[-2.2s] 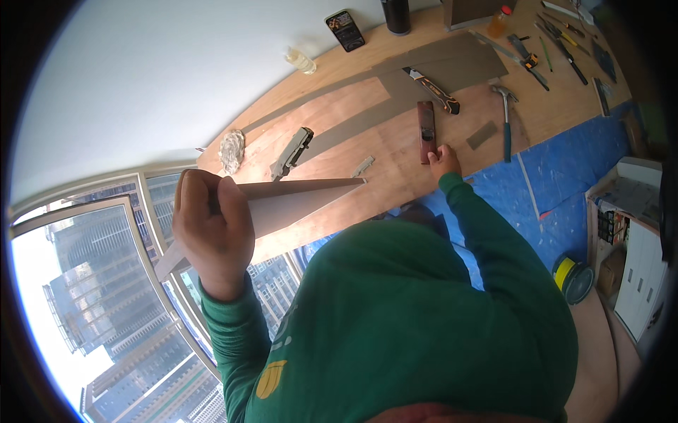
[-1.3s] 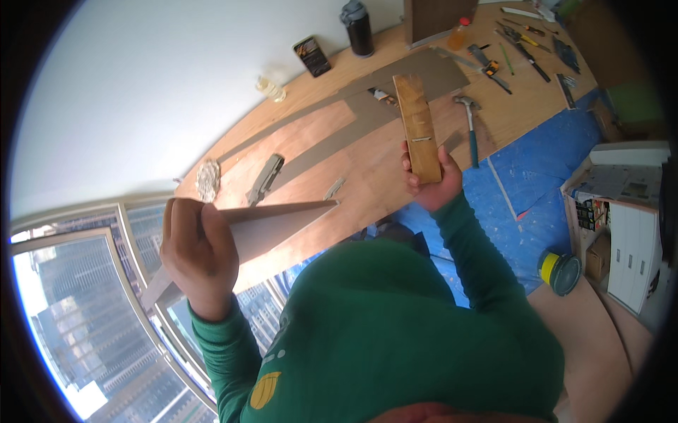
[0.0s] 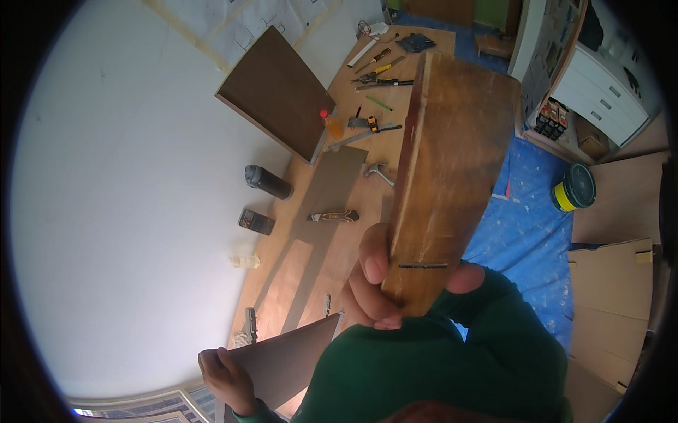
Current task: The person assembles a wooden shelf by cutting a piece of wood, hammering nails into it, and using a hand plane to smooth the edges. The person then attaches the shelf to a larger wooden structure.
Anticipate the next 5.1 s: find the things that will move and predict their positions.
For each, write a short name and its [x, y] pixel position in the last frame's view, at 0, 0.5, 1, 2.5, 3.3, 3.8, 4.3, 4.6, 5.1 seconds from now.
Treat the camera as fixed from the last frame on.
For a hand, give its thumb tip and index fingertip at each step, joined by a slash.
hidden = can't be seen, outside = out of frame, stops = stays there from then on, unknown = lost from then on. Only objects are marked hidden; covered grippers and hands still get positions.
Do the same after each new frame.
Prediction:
red-brown wooden hand plane: [445, 190] [387, 173] [258, 302] [252, 333] [244, 325] [240, 320] [235, 317] [232, 316] [237, 321]
small grey-brown laminate strip: [386, 208] hidden hidden [381, 211] [397, 206] [255, 258] [275, 301] [253, 317] [252, 332]
left hand: [217, 351]/[221, 360] [216, 349]/[221, 358] [246, 348]/[196, 333] [253, 366]/[210, 349] [250, 354]/[209, 338] [246, 350]/[205, 333] [244, 348]/[202, 337] [243, 348]/[203, 338] [250, 354]/[207, 344]
right hand: [486, 278]/[361, 271] [460, 218]/[323, 208] [293, 311]/[270, 271] [384, 224]/[399, 211] [410, 213]/[416, 204] [309, 199]/[311, 194] [316, 291]/[308, 282] [279, 312]/[266, 303] [270, 329]/[259, 322]

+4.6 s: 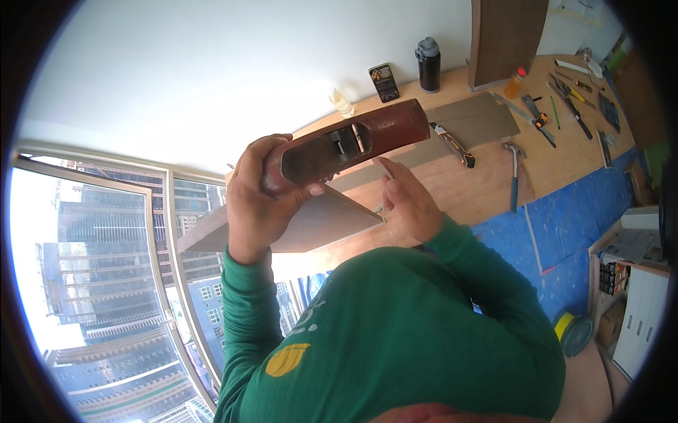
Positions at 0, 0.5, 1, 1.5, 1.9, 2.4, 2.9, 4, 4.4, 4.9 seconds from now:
red-brown wooden hand plane: [347, 146] [353, 156] [354, 166] [356, 167] [353, 166] [356, 173] [349, 167] [493, 168] [417, 193] [354, 162]
grey-brown wood-grain panel: [309, 221] [309, 221] [309, 221] [309, 221] [309, 221] [309, 221] [309, 221] [268, 220] [269, 220] [300, 218]
small grey-brown laminate strip: [386, 171] [374, 184] [380, 184] [388, 178] [389, 177] [462, 224] hidden hidden hidden hidden
left hand: [323, 188]/[284, 142] [328, 202]/[286, 151] [330, 212]/[285, 160] [329, 211]/[287, 159] [326, 211]/[285, 160] [326, 211]/[289, 162] [319, 204]/[286, 162] [334, 174]/[314, 160] [306, 205]/[278, 166] [257, 260]/[218, 229]
right hand: [389, 183]/[376, 162] [366, 191]/[355, 174] [368, 188]/[364, 182] [375, 188]/[373, 175] [382, 189]/[378, 170] [457, 228]/[465, 224] [475, 165]/[482, 169] [480, 173]/[477, 167] [392, 214]/[392, 196] [322, 177]/[336, 159]

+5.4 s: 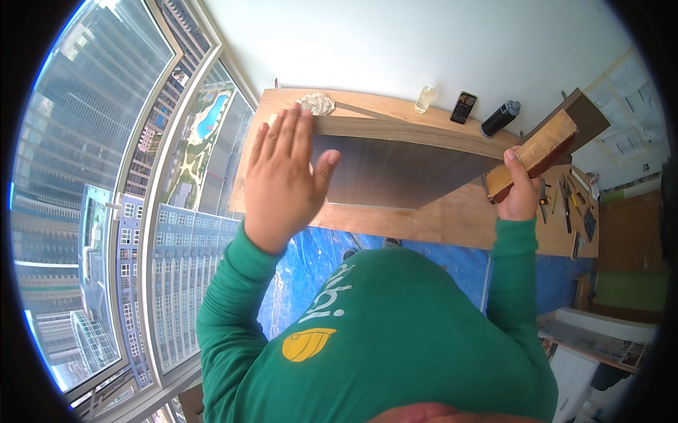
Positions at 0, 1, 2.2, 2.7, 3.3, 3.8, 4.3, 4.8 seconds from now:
red-brown wooden hand plane: [533, 157] [533, 158] [541, 159] [546, 157] [545, 160] [512, 233] [439, 261] [405, 283]
grey-brown wood-grain panel: [392, 167] [391, 165] [408, 161] [388, 164] [400, 158] [403, 167] [355, 196] [339, 217]
left hand: [333, 150]/[307, 109] [296, 114]/[299, 95] [309, 155]/[302, 142] [329, 166]/[313, 154] [350, 169]/[336, 177] [407, 123]/[360, 122] [394, 152]/[358, 146] [375, 179]/[350, 175]
right hand: [510, 152]/[516, 148] [513, 154]/[515, 150] [524, 156]/[521, 147] [532, 155]/[523, 145] [530, 155]/[522, 145] [512, 222]/[504, 216] [441, 248]/[432, 248] [405, 271]/[399, 273]

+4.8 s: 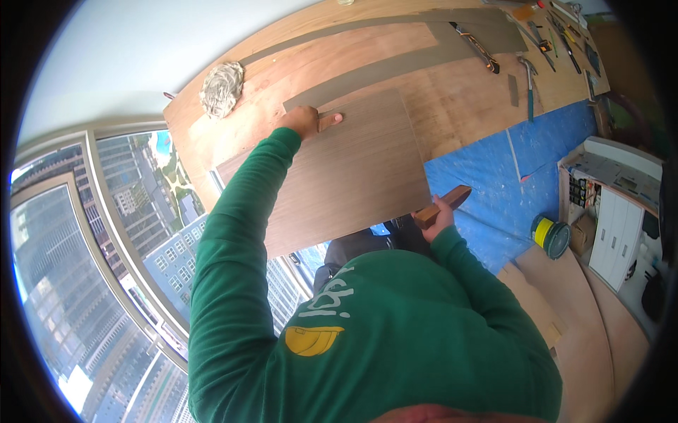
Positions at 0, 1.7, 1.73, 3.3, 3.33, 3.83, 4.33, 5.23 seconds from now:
red-brown wooden hand plane: [442, 206] [458, 196] [458, 196] [433, 192] [433, 191] [435, 190] [433, 180] [428, 147]
grey-brown wood-grain panel: [331, 174] [330, 160] [330, 159] [340, 152] [340, 152] [340, 152] [341, 156] [335, 156]
left hand: [342, 117]/[310, 127] [361, 142]/[353, 120] [364, 139]/[355, 117] [359, 134]/[349, 110] [359, 134]/[349, 110] [362, 130]/[349, 108] stops
right hand: [436, 194]/[429, 196] [446, 202]/[448, 201] [448, 200]/[448, 201] [428, 189]/[433, 189] [428, 189]/[433, 189] [429, 184]/[434, 186] [426, 173]/[434, 177] [413, 132]/[426, 140]

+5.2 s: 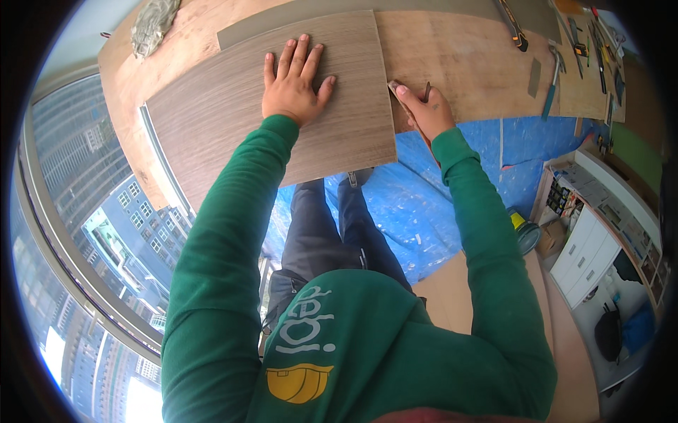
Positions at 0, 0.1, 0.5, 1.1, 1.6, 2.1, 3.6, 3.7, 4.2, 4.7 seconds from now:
red-brown wooden hand plane: [414, 113] [413, 103] [413, 91] [407, 42] [421, 22] [427, 42] hidden hidden hidden [394, 69]
grey-brown wood-grain panel: [281, 106] [281, 106] [280, 107] [280, 108] [281, 110] [276, 108] [269, 118] [272, 119] stops
right hand: [397, 89]/[413, 103] [395, 79]/[413, 93] [393, 65]/[412, 79] [391, 13]/[409, 25] [412, 20]/[440, 14] [426, 73]/[451, 56] [366, 15]/[397, 12] [368, 15]/[399, 12] [369, 20]/[399, 14] [376, 69]/[399, 61]

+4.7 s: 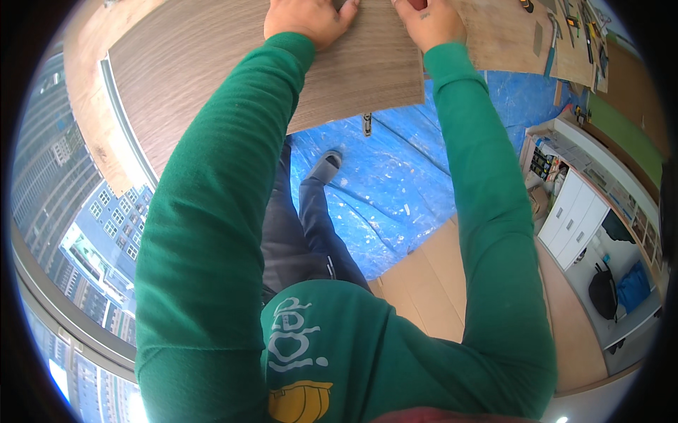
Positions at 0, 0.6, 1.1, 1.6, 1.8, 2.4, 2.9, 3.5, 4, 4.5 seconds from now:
red-brown wooden hand plane: [416, 4] [429, 107] outside outside outside [415, 4] [434, 116] outside outside [417, 7]
right hand: [398, 1]/outside [414, 139]/[432, 137] [412, 6]/[426, 15] outside outside [399, 7]/[421, 8] [416, 141]/[431, 138] outside outside [401, 22]/[423, 21]

